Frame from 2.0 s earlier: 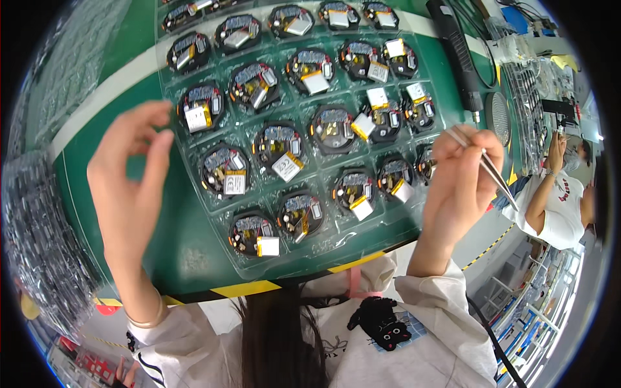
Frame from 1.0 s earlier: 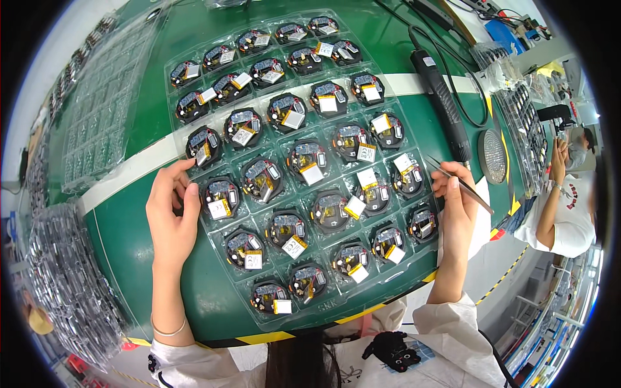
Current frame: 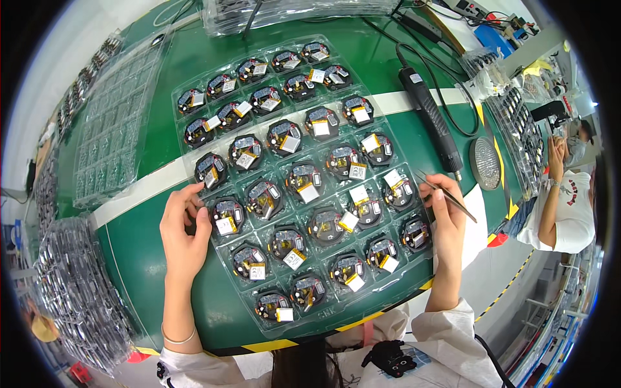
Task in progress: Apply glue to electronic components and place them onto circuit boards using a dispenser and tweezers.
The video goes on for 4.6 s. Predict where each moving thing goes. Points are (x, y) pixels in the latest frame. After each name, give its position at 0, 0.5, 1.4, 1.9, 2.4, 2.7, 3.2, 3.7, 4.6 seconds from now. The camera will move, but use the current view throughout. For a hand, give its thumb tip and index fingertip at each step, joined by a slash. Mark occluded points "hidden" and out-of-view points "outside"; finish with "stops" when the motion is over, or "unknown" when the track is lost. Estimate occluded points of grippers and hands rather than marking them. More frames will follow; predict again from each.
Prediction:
metal tweezers: (448, 196) (451, 196) (446, 194) (447, 161) hidden hidden hidden hidden hidden
left hand: (203, 212)/(202, 186) (210, 211)/(208, 186) (206, 211)/(206, 190) (189, 214)/(190, 195) (194, 208)/(195, 190) (194, 210)/(195, 191) (194, 211)/(194, 194) (194, 215)/(195, 195) (193, 217)/(194, 195)
right hand: (435, 190)/(429, 176) (439, 189)/(431, 176) (433, 187)/(426, 174) (444, 168)/(456, 150) (503, 24)/(501, 10) (496, 32)/(493, 27) (501, 40)/(495, 37) (497, 27)/(499, 29) (501, 54)/(495, 44)

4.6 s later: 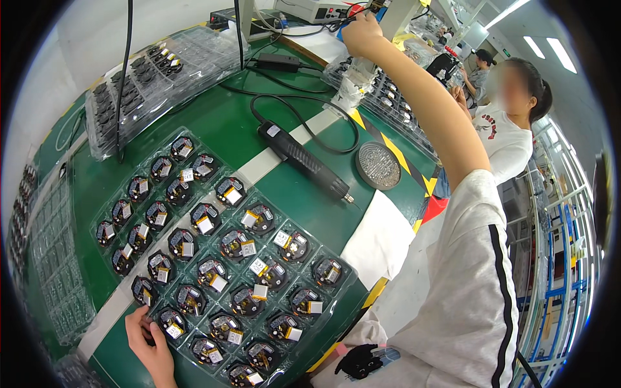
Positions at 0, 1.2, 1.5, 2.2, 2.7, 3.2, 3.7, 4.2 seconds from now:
left hand: (152, 326)/(144, 310) (152, 324)/(145, 309) (152, 324)/(144, 309) (151, 324)/(144, 309) (151, 323)/(144, 309) (148, 322)/(143, 308) (158, 319)/(151, 306) (157, 308)/(150, 300)
right hand: (362, 48)/(354, 41) (355, 51)/(350, 46) (359, 56)/(353, 50) (359, 39)/(356, 38) (350, 45)/(347, 36) (342, 46)/(346, 40) (346, 59)/(346, 56) (328, 224)/(321, 208)

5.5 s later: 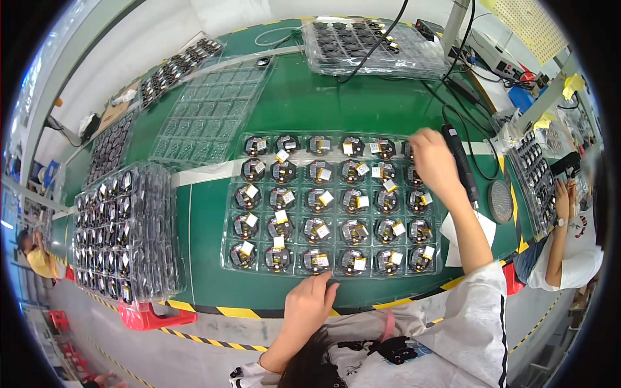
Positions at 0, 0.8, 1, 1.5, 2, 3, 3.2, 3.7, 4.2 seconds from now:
clear tray of round electronic modules: (333, 201) (334, 195) (334, 195) (334, 195) (334, 195) (334, 195) (334, 195) (334, 195) (333, 175)
empty clear plastic tray: (209, 114) (209, 114) (201, 111) (211, 97) (248, 89) (231, 93) (246, 87) (250, 90) (250, 90)
left hand: (333, 284)/(328, 275) (237, 165)/(225, 147) (222, 145)/(207, 127) (234, 99)/(224, 99) (295, 100)/(275, 98) (269, 101)/(253, 98) (285, 101)/(268, 98) (363, 256)/(371, 223) (350, 248)/(357, 211)
right hand: (418, 146)/(415, 141) (460, 266)/(461, 263) (457, 265)/(458, 262) (462, 262)/(463, 259) (462, 262)/(464, 260) (463, 261)/(465, 259) (462, 261)/(464, 258) (461, 260)/(464, 259) (456, 263)/(460, 256)

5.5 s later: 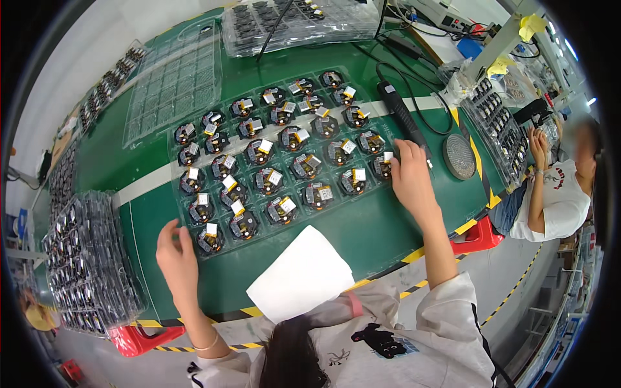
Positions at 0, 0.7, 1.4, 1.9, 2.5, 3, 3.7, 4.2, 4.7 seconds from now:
clear tray of round electronic modules: (279, 153) (284, 154) (284, 154) (285, 155) (291, 142) (292, 140) (291, 148) (282, 149) (285, 140)
empty clear plastic tray: (175, 87) (168, 86) (138, 117) (138, 141) stops
black electric screwdriver: (404, 118) (397, 116) (395, 111) (396, 111) (403, 108) (432, 114) (373, 264) stops
left hand: (184, 231)/(178, 223) (153, 136)/(145, 138) (124, 160)/(115, 168) (203, 207)/(201, 177) (203, 177)/(204, 155) (203, 171)/(204, 150) (229, 184)/(227, 162) (305, 197)/(316, 175) (300, 188)/(313, 166)
right hand: (394, 162)/(396, 144) (407, 158)/(406, 141) (413, 156)/(411, 141) (411, 153)/(412, 142) (404, 128)/(415, 115) (431, 138)/(438, 130) (374, 293)/(389, 276) (375, 288)/(387, 270) (370, 290)/(384, 273)

